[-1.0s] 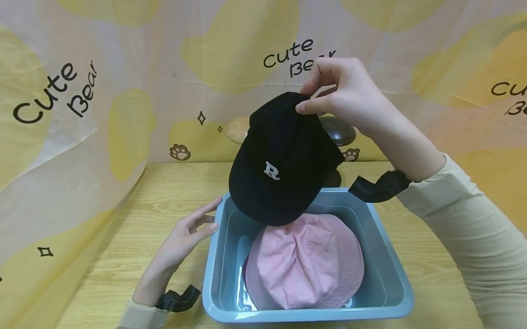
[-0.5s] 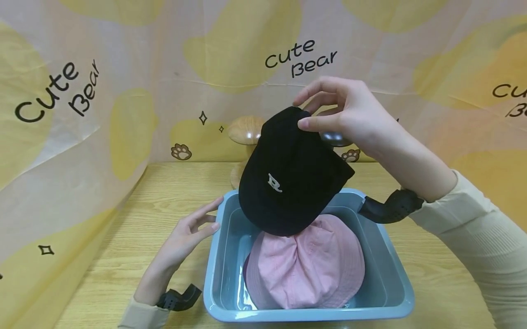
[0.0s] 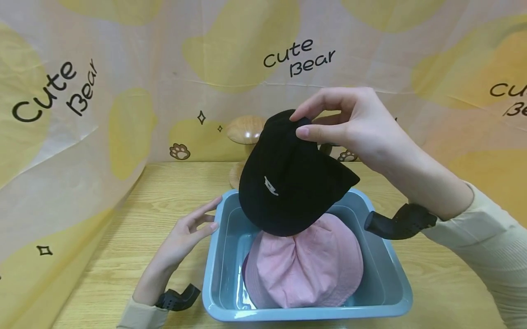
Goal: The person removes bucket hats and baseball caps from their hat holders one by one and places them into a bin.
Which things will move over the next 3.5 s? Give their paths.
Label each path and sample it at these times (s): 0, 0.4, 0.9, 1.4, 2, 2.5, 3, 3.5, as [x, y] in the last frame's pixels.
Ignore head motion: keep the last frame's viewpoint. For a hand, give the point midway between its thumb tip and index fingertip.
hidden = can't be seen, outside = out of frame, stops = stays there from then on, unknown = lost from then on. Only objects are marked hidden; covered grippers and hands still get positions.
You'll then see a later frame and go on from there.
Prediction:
black baseball cap with white letter: [291, 176] [287, 211] [280, 245] [278, 252] [276, 257] [281, 257] stops
right hand: [292, 125] [291, 148] [280, 194] [277, 207] [278, 221] [300, 227] [305, 231] [301, 243]

